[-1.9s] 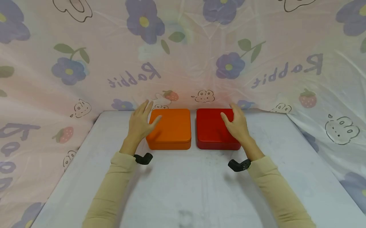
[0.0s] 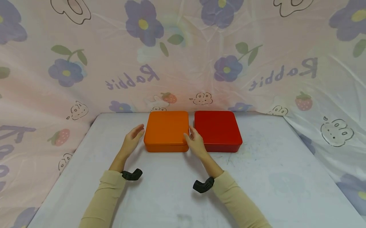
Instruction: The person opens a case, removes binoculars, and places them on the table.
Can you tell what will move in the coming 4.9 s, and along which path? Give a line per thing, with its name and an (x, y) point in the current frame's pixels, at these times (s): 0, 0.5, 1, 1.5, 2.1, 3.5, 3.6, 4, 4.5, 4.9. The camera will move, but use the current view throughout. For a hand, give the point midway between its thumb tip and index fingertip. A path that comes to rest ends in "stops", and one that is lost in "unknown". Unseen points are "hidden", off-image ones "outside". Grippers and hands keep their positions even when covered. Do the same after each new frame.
orange square lid: (167, 127) (167, 127) (168, 127) (168, 127) (168, 126) (165, 122) (165, 122) (164, 124) (162, 128) (156, 134)
left hand: (144, 128) (145, 129) (148, 130) (149, 130) (148, 130) (145, 124) (145, 124) (144, 126) (140, 130) (135, 137)
right hand: (188, 130) (188, 132) (187, 131) (187, 132) (187, 131) (188, 127) (188, 127) (189, 128) (187, 132) (182, 138)

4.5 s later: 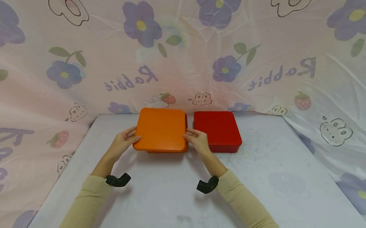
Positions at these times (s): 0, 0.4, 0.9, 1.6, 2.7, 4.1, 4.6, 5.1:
orange square lid: (161, 129) (155, 135) (150, 141) (143, 150) (128, 162) (117, 172) (114, 174) (112, 174)
left hand: (139, 131) (134, 139) (127, 142) (119, 151) (104, 160) (93, 172) (91, 172) (88, 172)
right hand: (186, 133) (181, 138) (176, 144) (168, 154) (154, 165) (140, 176) (137, 177) (135, 176)

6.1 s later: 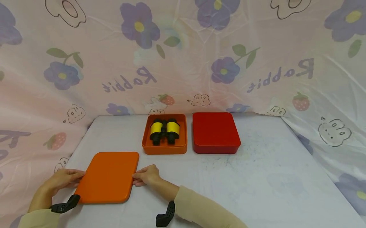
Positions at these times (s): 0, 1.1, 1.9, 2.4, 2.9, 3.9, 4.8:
left hand: (85, 175) (84, 168) (108, 150) (125, 139) (144, 132) (153, 124) (155, 123)
right hand: (132, 177) (134, 178) (143, 162) (154, 147) (167, 134) (180, 123) (178, 125)

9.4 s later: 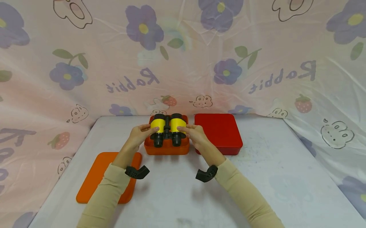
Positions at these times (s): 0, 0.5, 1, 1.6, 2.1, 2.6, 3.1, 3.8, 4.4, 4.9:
yellow and black binoculars: (168, 129) (167, 130) (167, 133) (165, 138) (166, 143) (165, 148) (165, 152) (166, 159) (165, 166) (165, 170)
left hand: (154, 126) (154, 127) (153, 130) (152, 136) (151, 140) (151, 145) (150, 149) (151, 156) (151, 162) (152, 166)
right hand: (184, 127) (184, 128) (184, 131) (182, 136) (183, 141) (182, 147) (182, 151) (182, 159) (182, 166) (182, 168)

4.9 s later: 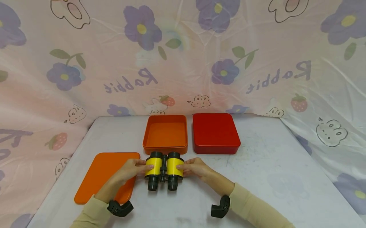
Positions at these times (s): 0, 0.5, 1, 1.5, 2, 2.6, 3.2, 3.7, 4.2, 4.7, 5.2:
left hand: (150, 166) (151, 169) (151, 170) (151, 171) (150, 171) (148, 167) (150, 155) (157, 148) (171, 142) (186, 138) (191, 132)
right hand: (181, 168) (181, 170) (182, 171) (182, 171) (182, 173) (185, 172) (192, 164) (196, 158) (206, 146) (214, 140) (223, 134)

